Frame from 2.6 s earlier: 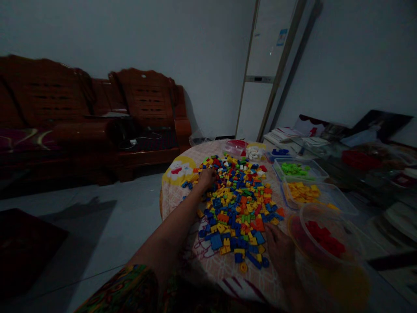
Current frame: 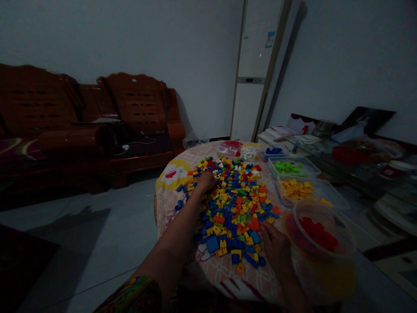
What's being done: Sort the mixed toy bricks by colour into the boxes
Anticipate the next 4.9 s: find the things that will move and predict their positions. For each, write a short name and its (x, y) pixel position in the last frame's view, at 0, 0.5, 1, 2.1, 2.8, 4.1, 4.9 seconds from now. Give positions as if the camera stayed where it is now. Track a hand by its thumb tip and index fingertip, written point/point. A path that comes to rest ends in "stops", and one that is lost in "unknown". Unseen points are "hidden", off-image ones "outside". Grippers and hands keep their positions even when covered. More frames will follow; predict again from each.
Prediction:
left hand: (213, 185)/(214, 185) (223, 175)/(224, 176) (245, 155)/(243, 152) (210, 186)/(209, 176) (215, 177)/(217, 176) (240, 157)/(239, 153) (221, 175)/(218, 175)

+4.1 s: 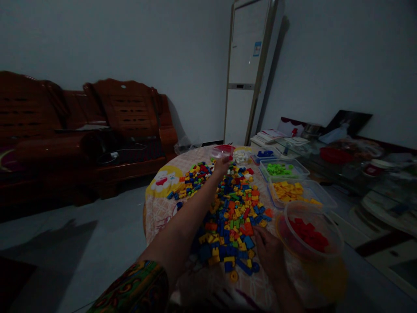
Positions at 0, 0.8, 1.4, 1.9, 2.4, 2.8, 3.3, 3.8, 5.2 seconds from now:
small white toy brick: hidden hidden hidden hidden hidden (203, 169) (203, 169) (203, 169) (229, 160)
left hand: (232, 161)/(232, 157) (214, 180)/(211, 180) (209, 176)/(212, 173) (222, 176)/(221, 177) (228, 158)/(228, 156) (226, 189)/(226, 185) (212, 179)/(217, 177) (215, 183)/(217, 181) (233, 157)/(231, 156)

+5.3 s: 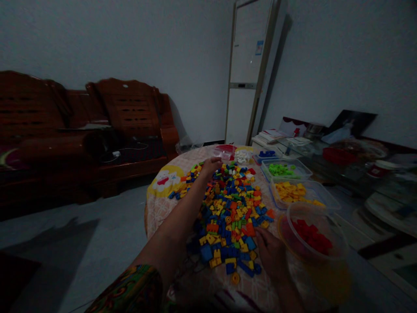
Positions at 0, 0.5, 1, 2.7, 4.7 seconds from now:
left hand: (222, 162)/(222, 159) (197, 174)/(199, 172) (204, 173)/(201, 172) (231, 162)/(232, 155) (240, 160)/(239, 154)

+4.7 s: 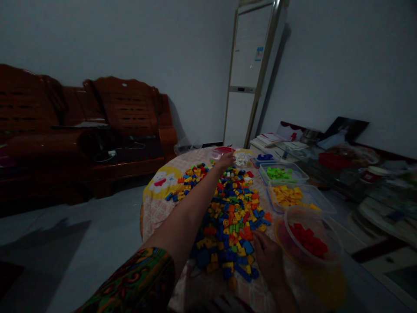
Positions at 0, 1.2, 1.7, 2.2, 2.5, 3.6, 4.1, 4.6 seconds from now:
left hand: (238, 162)/(238, 157) (215, 176)/(214, 170) (210, 188)/(213, 188) (213, 182)/(220, 178) (208, 182)/(211, 178) (214, 183)/(216, 180) (226, 179)/(227, 180) (236, 168)/(235, 164)

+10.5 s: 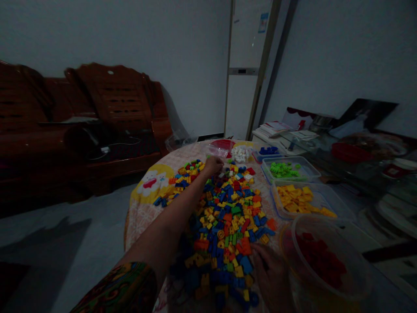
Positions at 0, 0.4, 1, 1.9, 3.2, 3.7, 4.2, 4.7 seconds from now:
left hand: (221, 167)/(223, 166) (220, 176)/(220, 176) (242, 148)/(239, 147) (162, 181)/(162, 177) (175, 180)/(177, 175) stops
right hand: (255, 253)/(249, 247) (255, 252)/(248, 247) (255, 252)/(248, 246) (257, 250)/(254, 243) (256, 250)/(250, 243) (255, 249)/(249, 243) (256, 249)/(251, 244) (235, 165)/(232, 165)

